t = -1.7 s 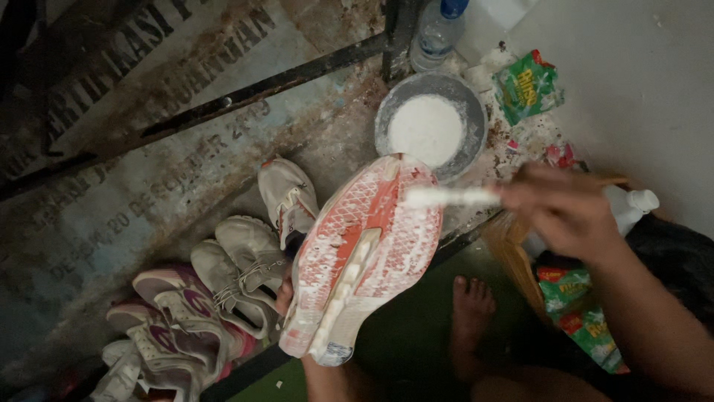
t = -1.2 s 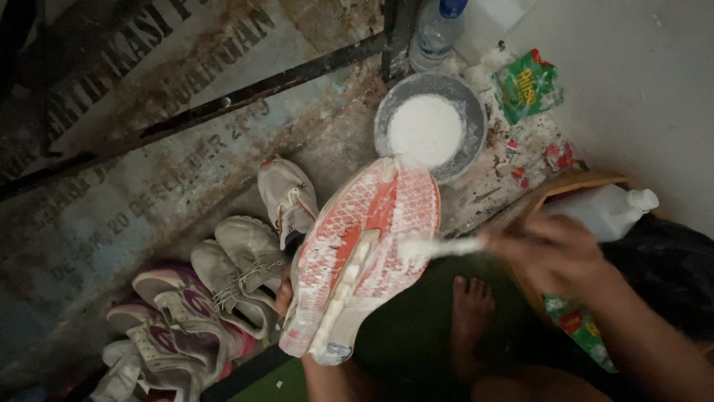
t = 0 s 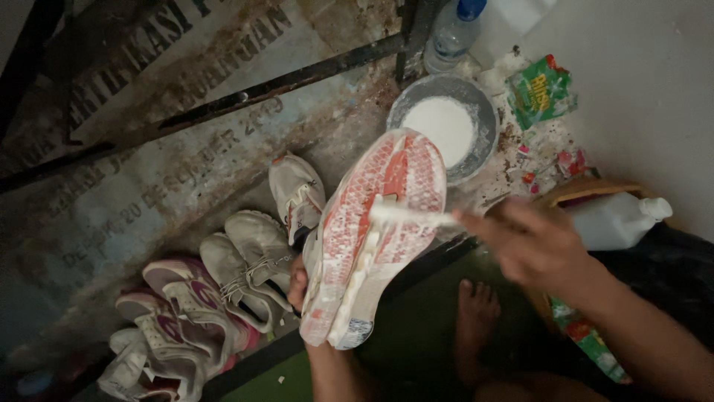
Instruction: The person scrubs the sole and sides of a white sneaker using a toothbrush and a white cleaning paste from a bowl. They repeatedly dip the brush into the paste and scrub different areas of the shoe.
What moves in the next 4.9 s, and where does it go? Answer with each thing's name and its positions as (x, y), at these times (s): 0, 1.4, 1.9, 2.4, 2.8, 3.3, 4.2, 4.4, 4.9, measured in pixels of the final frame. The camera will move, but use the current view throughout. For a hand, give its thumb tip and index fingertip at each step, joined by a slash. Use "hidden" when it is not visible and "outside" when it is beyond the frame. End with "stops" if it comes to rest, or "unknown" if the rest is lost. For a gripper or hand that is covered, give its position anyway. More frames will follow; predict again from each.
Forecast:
white toothbrush: (424, 217) (436, 166) (454, 176) (419, 252) (422, 300) (445, 290) (442, 222) (454, 292) (448, 147)
white On sneaker with orange sole: (374, 237) (323, 200) (332, 198) (330, 194) (325, 193) (332, 203) (358, 213) (354, 215) (351, 214)
left hand: (301, 279)/(312, 268) (340, 278)/(325, 291) (349, 265)/(338, 268) (348, 272)/(334, 282) (339, 278)/(331, 288) (338, 301)/(330, 306) (350, 320)/(347, 315) (343, 322)/(341, 323) (346, 302)/(337, 303)
right hand: (492, 226)/(464, 221) (458, 197)/(445, 171) (478, 188)/(465, 184) (464, 257)/(435, 241) (468, 288)/(437, 288) (500, 271)/(466, 266) (497, 220)/(463, 209) (516, 271)/(469, 267) (482, 172)/(469, 153)

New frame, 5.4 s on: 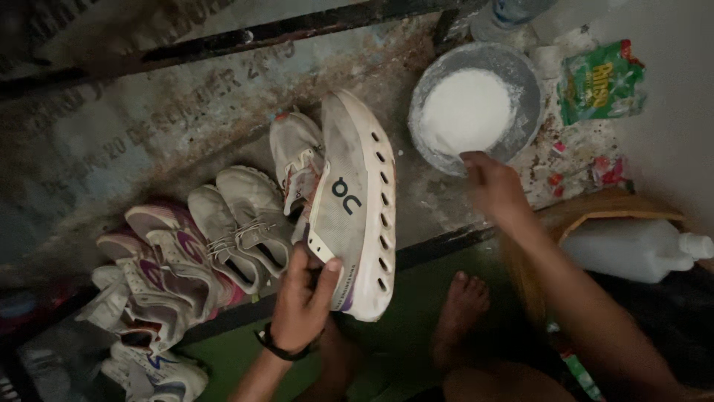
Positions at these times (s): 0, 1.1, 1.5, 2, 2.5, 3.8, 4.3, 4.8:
white toothbrush: (455, 154) (462, 212) (460, 248) (486, 224) (502, 204) (468, 196) (463, 263) (497, 167)
white On sneaker with orange sole: (351, 207) (381, 222) (379, 221) (375, 230) (371, 237) (349, 237) (352, 256) (361, 276)
left hand: (334, 271)/(324, 275) (348, 287)/(322, 302) (341, 300)/(305, 313) (335, 317)/(308, 314) (328, 321)/(297, 318) (300, 313)/(274, 314) (298, 334)/(266, 339) (303, 356)/(294, 344)
right hand: (475, 175)/(463, 161) (516, 235)/(498, 223) (509, 266)/(487, 249) (551, 252)/(531, 234) (558, 229)/(540, 211) (515, 223)/(492, 198) (514, 264)/(494, 256) (538, 199)/(527, 175)

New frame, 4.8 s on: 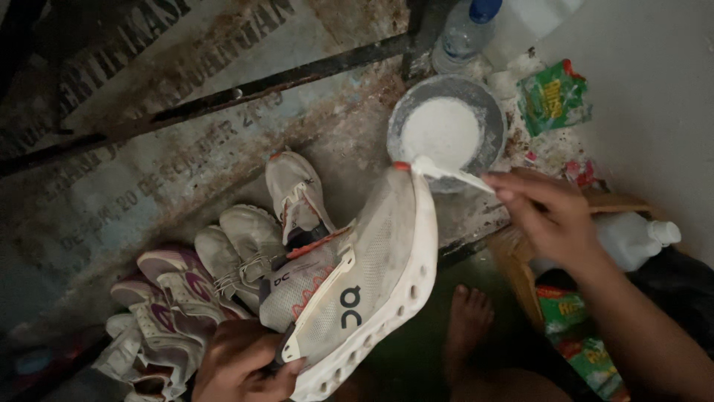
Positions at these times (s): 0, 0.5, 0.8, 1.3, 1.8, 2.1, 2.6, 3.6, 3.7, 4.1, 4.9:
white toothbrush: (463, 178) (457, 177) (474, 162) (438, 161) (467, 178) (438, 283) (426, 290) (435, 261) (439, 296) (444, 293) (440, 320)
white On sneaker with orange sole: (353, 288) (358, 294) (353, 285) (291, 287) (318, 225) (322, 223) (322, 257) (322, 265) (320, 266) (316, 277) (323, 282)
left hand: (303, 367)/(294, 358) (306, 370)/(292, 371) (300, 361)/(284, 359) (290, 376)/(252, 272) (313, 287)/(279, 237) (331, 284)/(296, 230) (318, 288)/(287, 239) (303, 294)/(282, 238) (298, 296)/(284, 239) (295, 296)/(298, 270) (296, 288)/(297, 272)
right hand: (503, 202)/(490, 182) (493, 200)/(475, 186) (508, 185)/(491, 175) (462, 191)/(449, 169) (496, 198)/(482, 191) (497, 306)/(465, 282) (506, 293)/(456, 285) (490, 277)/(463, 261) (496, 299)/(471, 289) (511, 283)/(483, 280) (512, 336)/(466, 330)

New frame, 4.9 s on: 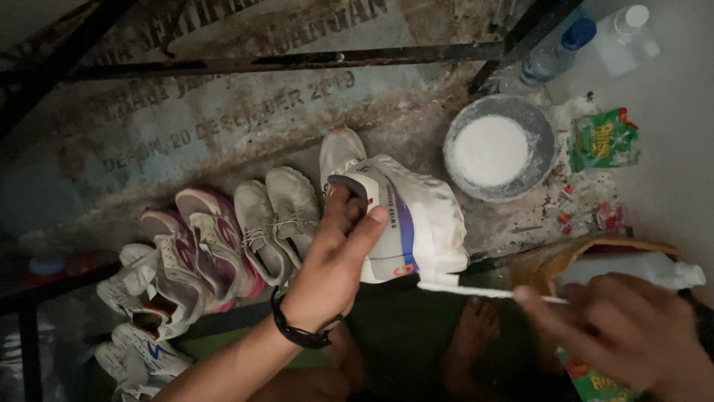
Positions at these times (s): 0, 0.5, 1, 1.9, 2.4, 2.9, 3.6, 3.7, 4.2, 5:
white toothbrush: (485, 291) (487, 293) (520, 259) (498, 183) (535, 190) (504, 211) (496, 269) (529, 237) (497, 258) (480, 258)
white On sneaker with orange sole: (402, 221) (403, 223) (402, 205) (312, 193) (412, 197) (409, 249) (414, 247) (415, 246) (415, 243) (408, 233)
left hand: (379, 218)/(377, 209) (379, 215)/(381, 209) (375, 220)/(352, 178) (314, 276)/(281, 254) (408, 152)/(374, 89) (420, 215)/(398, 150) (418, 225)/(389, 150) (416, 222)/(390, 149) (410, 208)/(385, 137) (401, 192)/(376, 128)
right hand: (552, 319)/(515, 300) (566, 293)/(525, 286) (565, 259)/(553, 242) (519, 203)/(506, 198) (564, 222)/(550, 212) (551, 250)/(540, 225) (553, 284)/(540, 271) (570, 262)/(562, 247) (542, 276)/(532, 264) (530, 272)/(515, 265)

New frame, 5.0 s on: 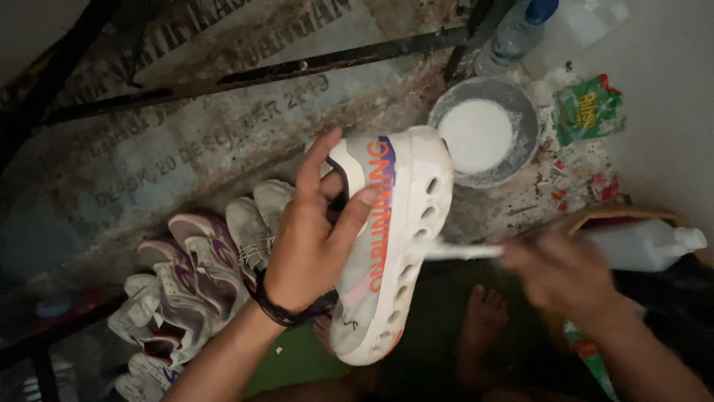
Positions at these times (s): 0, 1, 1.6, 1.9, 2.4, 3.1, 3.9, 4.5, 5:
white toothbrush: (466, 251) (468, 173) (503, 173) (446, 249) (440, 284) (436, 293) (440, 248) (439, 277) (475, 247)
white On sneaker with orange sole: (382, 240) (257, 153) (352, 159) (365, 193) (362, 194) (338, 173) (293, 148) (304, 150) (254, 139)
left hand: (368, 200)/(335, 138) (310, 225)/(301, 207) (337, 165)/(318, 140) (354, 185)/(342, 152) (348, 204)/(335, 164) (329, 198)/(306, 163) (248, 132)/(244, 127) (230, 117)/(239, 113) (219, 150)/(197, 114)
right hand: (517, 259)/(501, 255) (490, 188)/(479, 185) (535, 198)/(519, 197) (494, 258)/(469, 241) (490, 286)/(468, 271) (478, 294)/(466, 272) (473, 271)/(472, 264) (466, 283)/(459, 266) (514, 260)/(504, 246)

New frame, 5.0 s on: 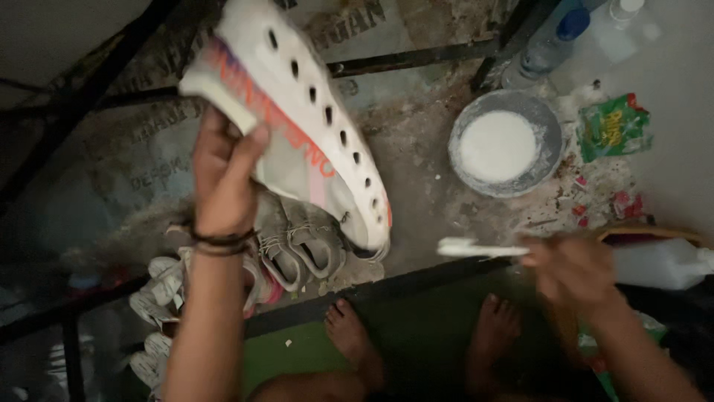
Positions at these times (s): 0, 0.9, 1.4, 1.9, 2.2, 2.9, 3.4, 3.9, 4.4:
white toothbrush: (493, 250) (598, 241) (536, 188) (517, 149) (488, 170) (484, 216) (414, 237) (407, 297) (420, 277)
white On sneaker with orange sole: (296, 128) (396, 76) (472, 50) (454, 51) stops
white On sneaker with orange sole: (361, 243) (361, 243) (361, 243) (355, 204) (344, 217) (400, 184) (405, 183) (407, 178) (413, 179)
left hand: (266, 135)/(249, 102) (393, 112)/(393, 121) (462, 46)/(476, 39) (398, 252)/(375, 235) (376, 252)/(360, 257) (359, 210)/(382, 199) (346, 218)/(372, 199) (348, 214)/(368, 201) (352, 217)/(372, 204)
right hand: (532, 264)/(523, 250) (621, 255)/(624, 247) (557, 219)/(559, 201) (525, 184)/(523, 156) (506, 201)/(495, 185) (529, 232)/(513, 230) (465, 262)/(452, 247) (454, 302)/(445, 286) (469, 284)/(454, 273)

